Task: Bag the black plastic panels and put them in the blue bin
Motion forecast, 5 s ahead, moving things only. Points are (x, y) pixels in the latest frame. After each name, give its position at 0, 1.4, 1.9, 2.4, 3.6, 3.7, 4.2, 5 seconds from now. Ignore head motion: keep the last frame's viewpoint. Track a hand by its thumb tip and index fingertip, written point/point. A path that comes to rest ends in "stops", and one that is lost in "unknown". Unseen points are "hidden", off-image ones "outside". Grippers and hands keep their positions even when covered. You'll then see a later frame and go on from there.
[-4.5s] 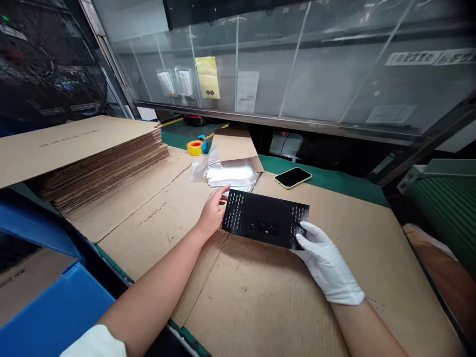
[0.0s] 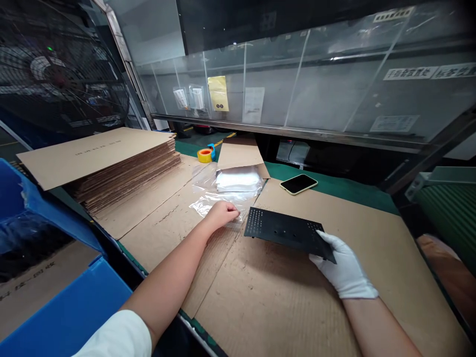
black perforated plastic panel: (288, 233) (279, 235) (279, 242) (281, 235) (273, 262) (267, 256) (269, 247) (251, 247)
clear plastic bag: (217, 207) (217, 207) (218, 207) (215, 208) (223, 214) (220, 213) (223, 212) (248, 247)
left hand: (237, 214)/(236, 219) (234, 216)/(242, 214) (234, 224)/(240, 225) (230, 224)/(238, 221) (224, 240)/(228, 233) (221, 240)/(227, 234) (213, 242)/(228, 225) (278, 311)/(297, 280)
right hand: (310, 251)/(312, 235) (306, 256)/(305, 235) (309, 259)/(303, 240) (307, 253)/(306, 238) (305, 262)/(303, 253) (299, 260)/(297, 248) (294, 255)/(295, 247) (273, 264)/(274, 259)

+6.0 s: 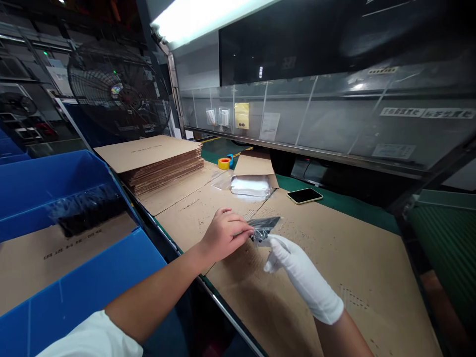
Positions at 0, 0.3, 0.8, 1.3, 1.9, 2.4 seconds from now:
black perforated plastic panel: (258, 230) (253, 230) (233, 263) (200, 266) (205, 248) (216, 232)
clear plastic bag: (258, 230) (251, 228) (221, 257) (191, 259) (194, 246) (212, 225)
left hand: (252, 230)/(253, 233) (239, 209)/(238, 215) (208, 216)/(206, 222) (152, 212)/(161, 215) (149, 187)/(154, 191) (164, 192)/(168, 196)
right hand: (267, 235)/(255, 235) (271, 231)/(270, 226) (249, 236)/(267, 233) (222, 222)/(229, 228) (195, 204)/(191, 200) (219, 175)/(222, 164)

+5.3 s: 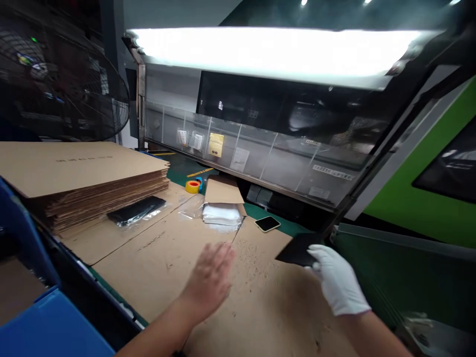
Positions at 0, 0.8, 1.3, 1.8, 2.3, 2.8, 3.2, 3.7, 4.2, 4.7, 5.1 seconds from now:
black perforated plastic panel: (299, 250) (234, 246) (228, 251) stops
left hand: (221, 278)/(230, 251) (219, 242)/(220, 239) (211, 224)/(213, 233) (207, 228)/(210, 235) stops
right hand: (309, 247)/(310, 245) (250, 248)/(249, 240) (246, 256)/(244, 253) (246, 259)/(241, 253) (244, 258)/(241, 247) (242, 256)/(243, 254) (243, 256)/(248, 261) (242, 254)/(244, 258) (244, 254)/(251, 262) (244, 253)/(251, 260) (243, 255)/(245, 258)

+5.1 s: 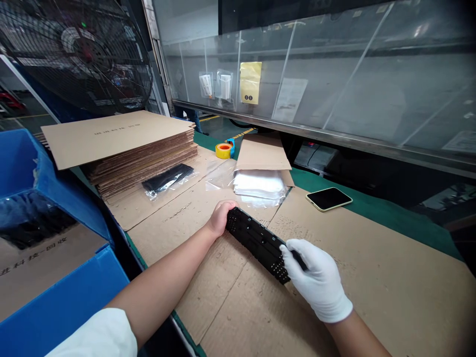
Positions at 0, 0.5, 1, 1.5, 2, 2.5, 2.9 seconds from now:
black perforated plastic panel: (260, 244) (259, 243) (259, 243) (260, 235) (270, 214) (277, 222) (270, 218)
left hand: (233, 205)/(236, 214) (233, 205)/(236, 214) (233, 205)/(236, 214) (231, 197)/(232, 208) (243, 203)/(245, 193) (243, 205)/(242, 196) (238, 202)/(238, 198)
right hand: (284, 250)/(287, 255) (285, 248)/(290, 258) (284, 247)/(290, 258) (279, 244)/(283, 233) (286, 236)/(286, 233) (291, 230)/(288, 218) (299, 229)/(292, 215)

